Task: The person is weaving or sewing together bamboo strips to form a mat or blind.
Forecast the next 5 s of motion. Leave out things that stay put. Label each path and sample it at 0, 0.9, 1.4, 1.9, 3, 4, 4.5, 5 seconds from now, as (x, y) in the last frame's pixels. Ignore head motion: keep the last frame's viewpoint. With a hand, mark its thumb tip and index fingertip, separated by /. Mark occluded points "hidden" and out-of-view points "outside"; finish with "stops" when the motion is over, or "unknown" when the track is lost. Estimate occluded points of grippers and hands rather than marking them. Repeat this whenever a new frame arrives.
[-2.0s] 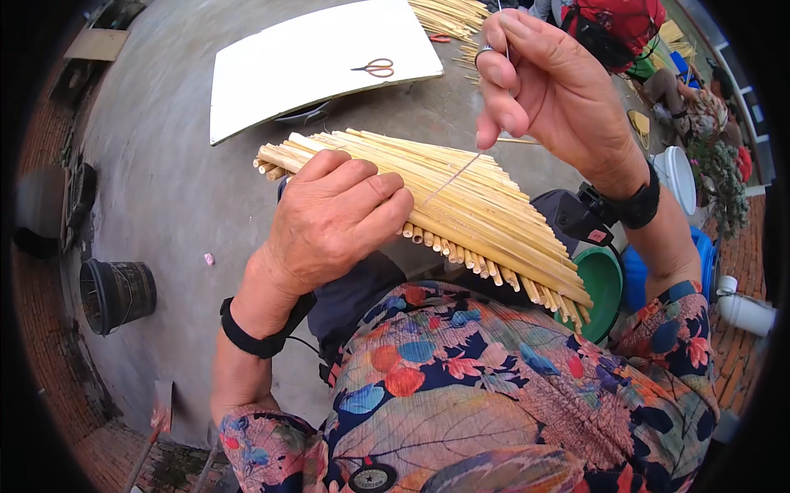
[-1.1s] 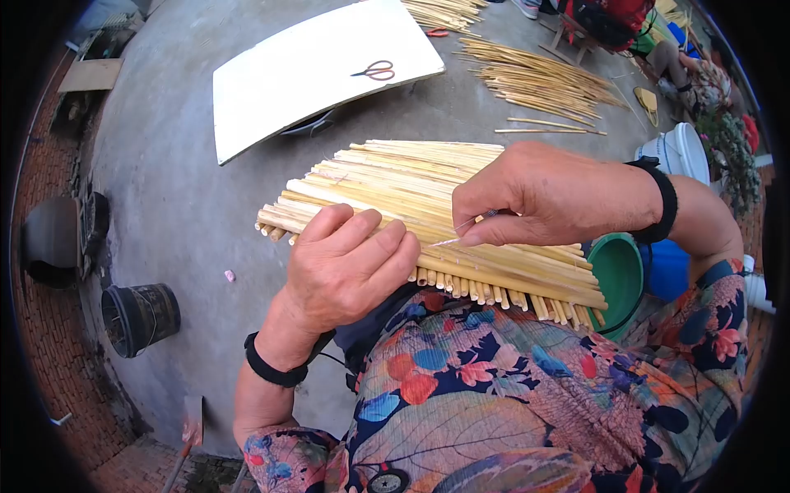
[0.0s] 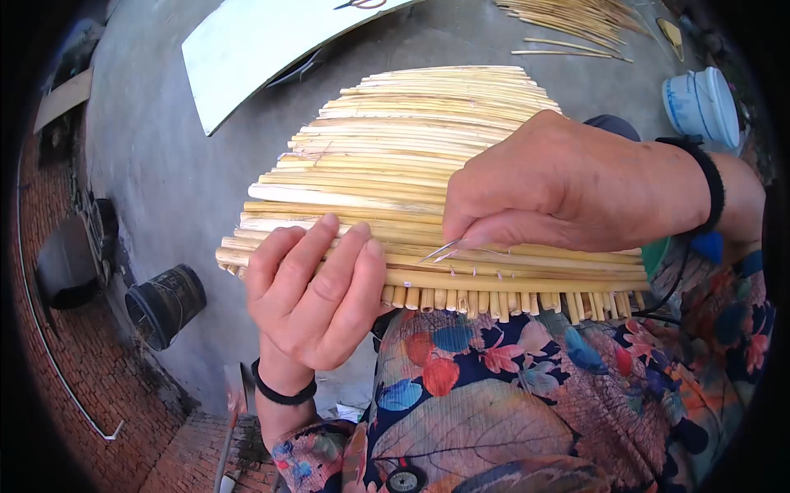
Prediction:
bamboo stalk mat: (426, 185) (428, 185) (429, 185) (427, 185) (421, 187) (401, 209) (444, 133) (406, 84)
sewing needle with pink thread: (444, 248) (449, 263) (451, 265) (449, 267) (452, 259) (430, 253) (476, 65) (495, 11)
left hand: (375, 271)/(378, 249) (372, 261)/(381, 254) (376, 263)/(382, 255) (377, 263)/(384, 258) (376, 260)/(384, 242) (389, 264)/(385, 245) (442, 126)/(412, 56) (438, 48)/(418, 7)
right hand: (478, 244)/(455, 227) (490, 261)/(457, 253) (488, 263)/(458, 258) (491, 265)/(462, 257) (493, 256)/(475, 246) (504, 246)/(484, 233) (512, 74)/(489, 63) (498, 15)/(482, 9)

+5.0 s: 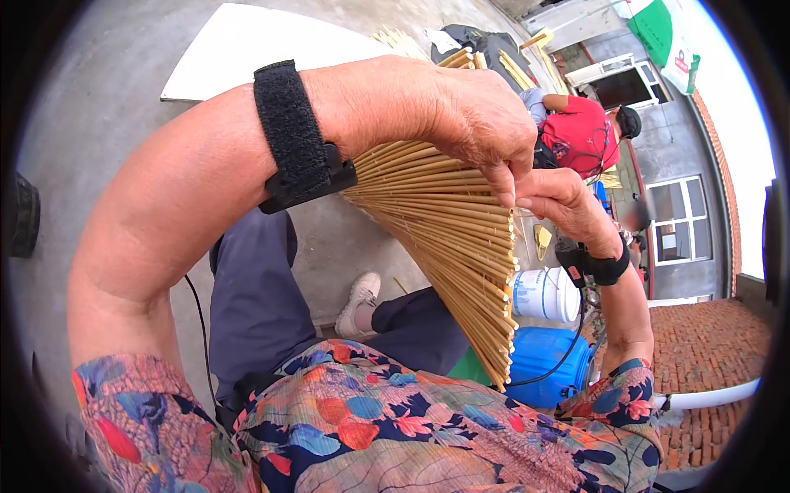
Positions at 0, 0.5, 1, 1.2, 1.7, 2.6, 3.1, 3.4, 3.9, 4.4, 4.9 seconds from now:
bamboo stalk mat: (451, 210) (475, 233) (476, 240) (474, 246) (497, 242) (521, 233) (519, 209) (519, 208) (522, 202) (548, 227) (525, 221)
sewing needle with pink thread: (515, 201) (532, 220) (524, 233) (514, 234) (488, 237) (546, 187) (530, 275) (604, 228) (636, 181) (615, 232) (572, 206)
left hand: (503, 207)/(491, 174) (525, 238)/(511, 184) (508, 257)/(503, 202) (507, 262)/(506, 214) (521, 241)/(518, 191) (559, 168)/(529, 137) (540, 148)/(512, 119) (546, 152)/(522, 129) (530, 144)/(512, 122) (564, 180)/(547, 155) (539, 166)/(531, 138)
right hand: (516, 204)/(507, 195) (548, 230)/(542, 212) (538, 243)/(534, 234) (527, 255)/(523, 244) (534, 235)/(533, 208) (556, 181)/(534, 195) (537, 282)/(518, 292) (601, 240)/(603, 237) (637, 195)/(628, 180) (612, 250)/(601, 237) (580, 216)/(570, 203)

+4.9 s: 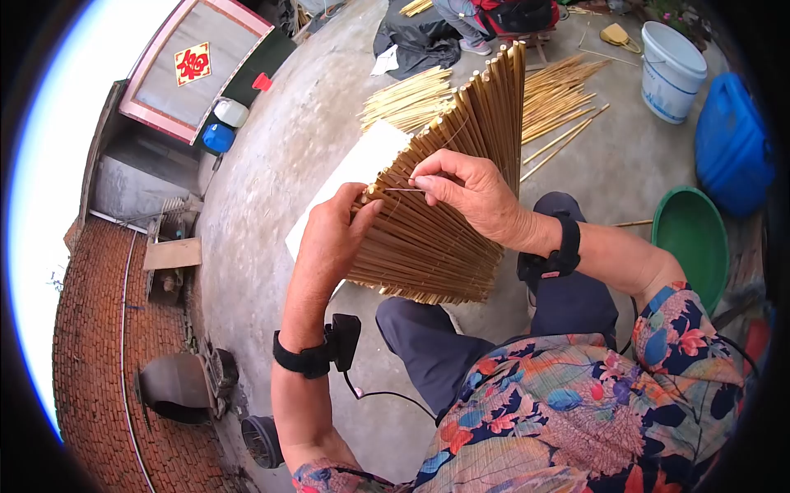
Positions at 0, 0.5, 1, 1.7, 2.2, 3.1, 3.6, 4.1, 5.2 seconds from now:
bamboo stalk mat: (442, 203) (441, 188) (447, 182) (446, 179) (445, 182) (527, 224) (540, 254) (530, 252) (483, 270)
sewing needle with pink thread: (406, 190) (406, 193) (395, 197) (397, 198) (398, 199) (532, 278) (553, 305) (534, 302) (495, 349)
left hand: (377, 202)/(365, 190) (377, 201)/(361, 195) (380, 203)/(366, 196) (381, 203)/(366, 195) (383, 204)/(367, 197) (506, 277)/(487, 210) (516, 300)/(512, 246) (497, 292)/(490, 235) (449, 336)/(439, 318)
right hand: (421, 179)/(412, 181) (419, 192)/(417, 187) (416, 206)/(400, 190) (417, 206)/(400, 192) (419, 207)/(402, 193) (545, 286)/(533, 272) (563, 316)/(559, 312) (561, 281)/(544, 282) (524, 314)/(510, 311)

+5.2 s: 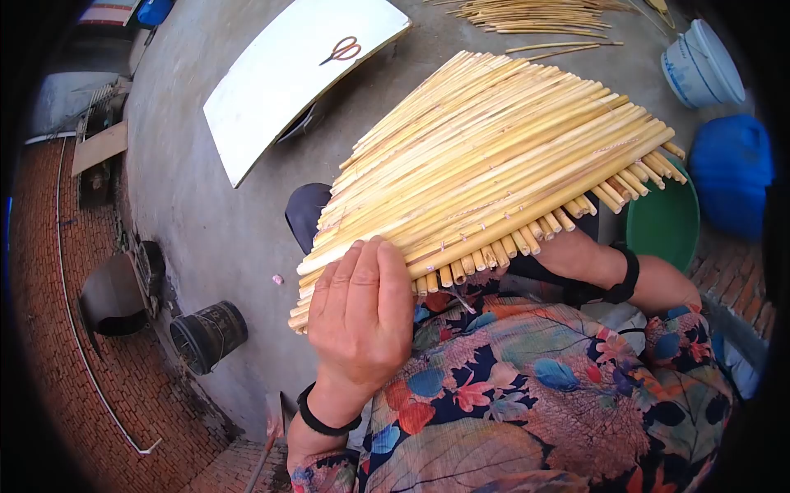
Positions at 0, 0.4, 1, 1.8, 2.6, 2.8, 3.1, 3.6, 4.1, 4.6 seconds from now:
bamboo stalk mat: (463, 173) (457, 167) (485, 158) (490, 159) (508, 136) (508, 134) (497, 151) (504, 150) (495, 144) (498, 141)
sewing needle with pink thread: (462, 299) (460, 307) (491, 267) (502, 251) (499, 217) (503, 228) (497, 249) (510, 265) (515, 266) (463, 197)
left hand: (393, 266)/(380, 237) (393, 265)/(386, 237) (432, 242)/(423, 212) (442, 231)/(432, 200) (483, 208)/(447, 175) (486, 218)/(447, 183) (482, 237)/(440, 204) (495, 239)/(454, 206) (487, 234)/(449, 203) (475, 225)/(453, 201)
right hand: (499, 244)/(478, 232) (473, 307)/(448, 297) (493, 266)/(484, 255) (506, 254)/(488, 229) (510, 231)/(489, 201) (513, 233)/(491, 211) (499, 244)/(487, 246) (519, 249)/(503, 249) (522, 258)/(497, 255) (519, 228)/(497, 234)

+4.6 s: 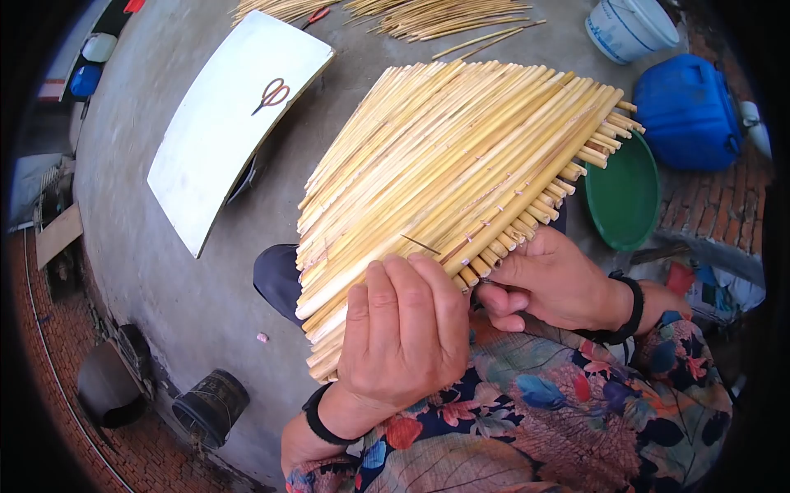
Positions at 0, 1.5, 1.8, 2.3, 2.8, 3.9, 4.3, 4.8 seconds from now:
bamboo stalk mat: (444, 182) (377, 264) (353, 290) (352, 324) (352, 333) (351, 315) stops
sewing needle with pink thread: (421, 244) (367, 313) (363, 334) (251, 296) (230, 349) (314, 344) (314, 344) (347, 349)
left hand: (440, 278)/(412, 256) (383, 330)/(368, 314) (377, 353)/(365, 340) (355, 371)/(345, 360) (379, 380)/(371, 362) (387, 377)/(380, 358) (388, 382)/(382, 365) (386, 382)/(376, 364)
right hand: (485, 262)/(464, 274) (428, 319)/(441, 293) (379, 332)/(401, 318) (235, 255)/(267, 262) (236, 318)/(258, 327) (312, 269)/(284, 245) (390, 348)/(361, 337) (316, 356)/(361, 353)

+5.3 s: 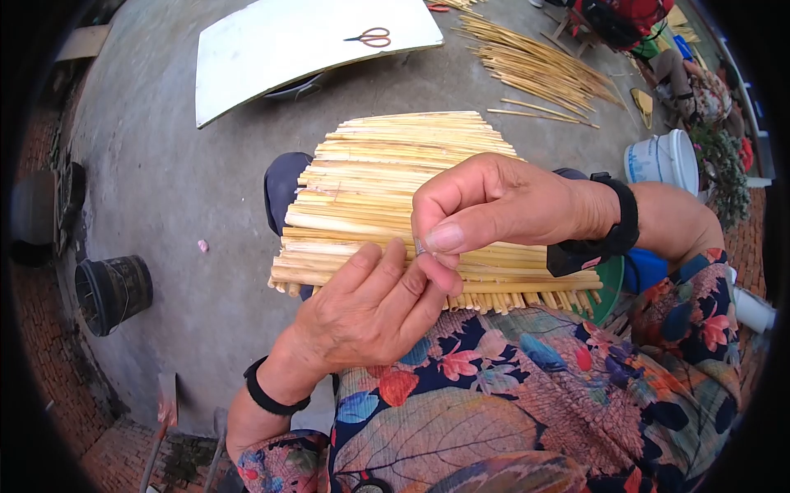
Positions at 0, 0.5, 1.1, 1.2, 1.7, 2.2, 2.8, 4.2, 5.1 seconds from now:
bamboo stalk mat: (426, 212) (419, 211) (442, 215) (442, 211) (441, 209) (442, 208) (434, 211) (427, 103) (450, 166)
sewing needle with pink thread: (420, 245) (450, 230) (480, 215) (484, 213) (463, 249) (452, 270) (449, 279) (481, 50) (453, 166)
left hand: (425, 294)/(430, 269) (421, 304)/(430, 276) (389, 281)/(389, 258) (387, 279)/(389, 258) (391, 277)/(394, 261) (393, 278)/(395, 262) (389, 280)/(394, 263) (441, 65)/(419, 40) (377, 186)/(388, 156)
right hand: (434, 238)/(447, 270) (447, 271)/(461, 278) (487, 201)/(494, 184) (485, 194)/(489, 195) (492, 216)/(485, 224) (483, 269)/(474, 254) (485, 276)/(461, 272) (493, 28)/(483, 41) (471, 154)/(464, 161)

